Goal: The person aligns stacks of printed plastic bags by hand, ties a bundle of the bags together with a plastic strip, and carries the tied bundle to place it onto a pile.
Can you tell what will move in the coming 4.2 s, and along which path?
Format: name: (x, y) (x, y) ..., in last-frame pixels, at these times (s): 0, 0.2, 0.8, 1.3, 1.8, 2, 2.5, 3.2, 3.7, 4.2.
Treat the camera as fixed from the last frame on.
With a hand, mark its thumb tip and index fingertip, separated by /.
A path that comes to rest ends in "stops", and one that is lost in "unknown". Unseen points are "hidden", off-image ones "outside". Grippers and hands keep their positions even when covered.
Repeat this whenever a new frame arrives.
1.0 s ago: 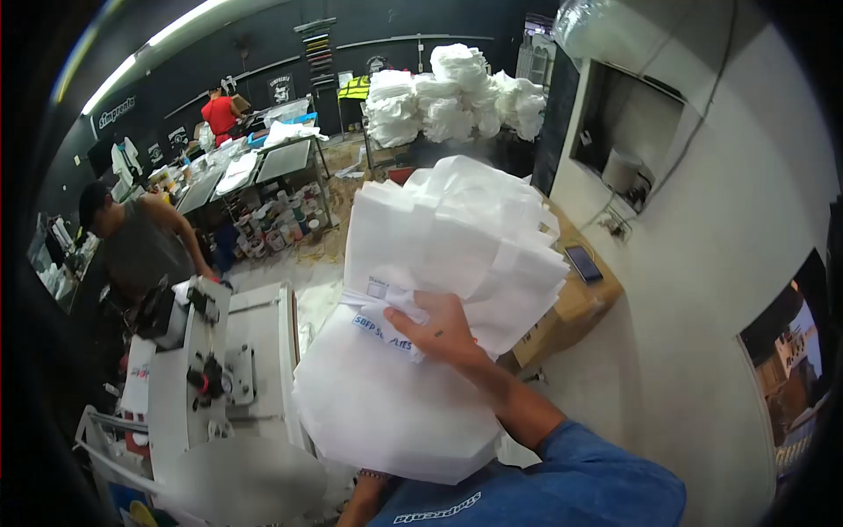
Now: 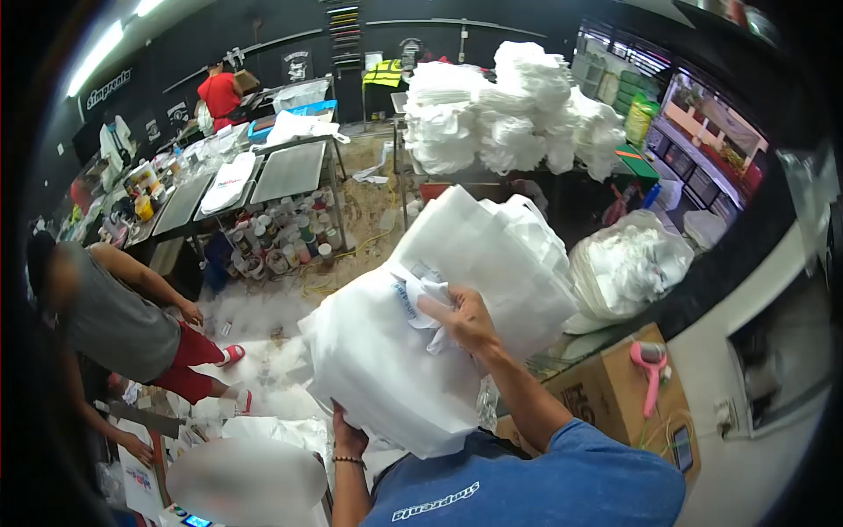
tied bundle of white printed bags: (432, 320) (418, 275) (361, 184) (339, 114) (376, 36) (413, 25) (486, 82) (474, 68) stops
left hand: (338, 404)/(356, 394) (313, 362)/(339, 355) (276, 238)/(293, 234) (331, 153)/(343, 155) (370, 50)/(384, 49) (409, 31)/(422, 28) (419, 88)/(423, 88) (375, 172)/(375, 178) (395, 180)/(395, 185) (397, 203)/(399, 208)
right hand: (426, 302)/(426, 301) (410, 236)/(410, 239) (365, 134)/(356, 140) (348, 77)/(338, 78) (358, 20)/(370, 19) (386, 17)/(401, 10) (458, 64)/(480, 66) (451, 64)/(458, 59) (426, 211)/(427, 220) (376, 245)/(373, 255)

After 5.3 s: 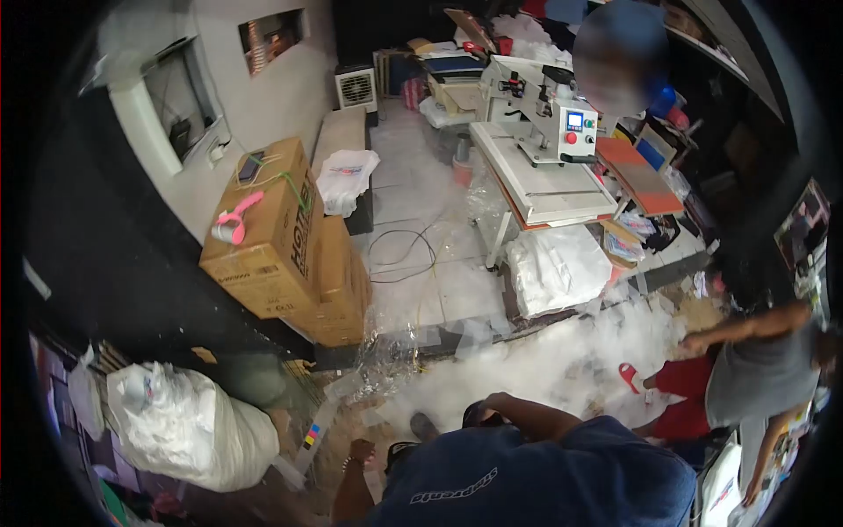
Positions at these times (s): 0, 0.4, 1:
left hand: (376, 438)/(378, 446) (376, 408)/(380, 408) (374, 254)/(373, 263)
right hand: (475, 427)/(479, 418) (459, 369)/(464, 357) (461, 274)/(467, 283)

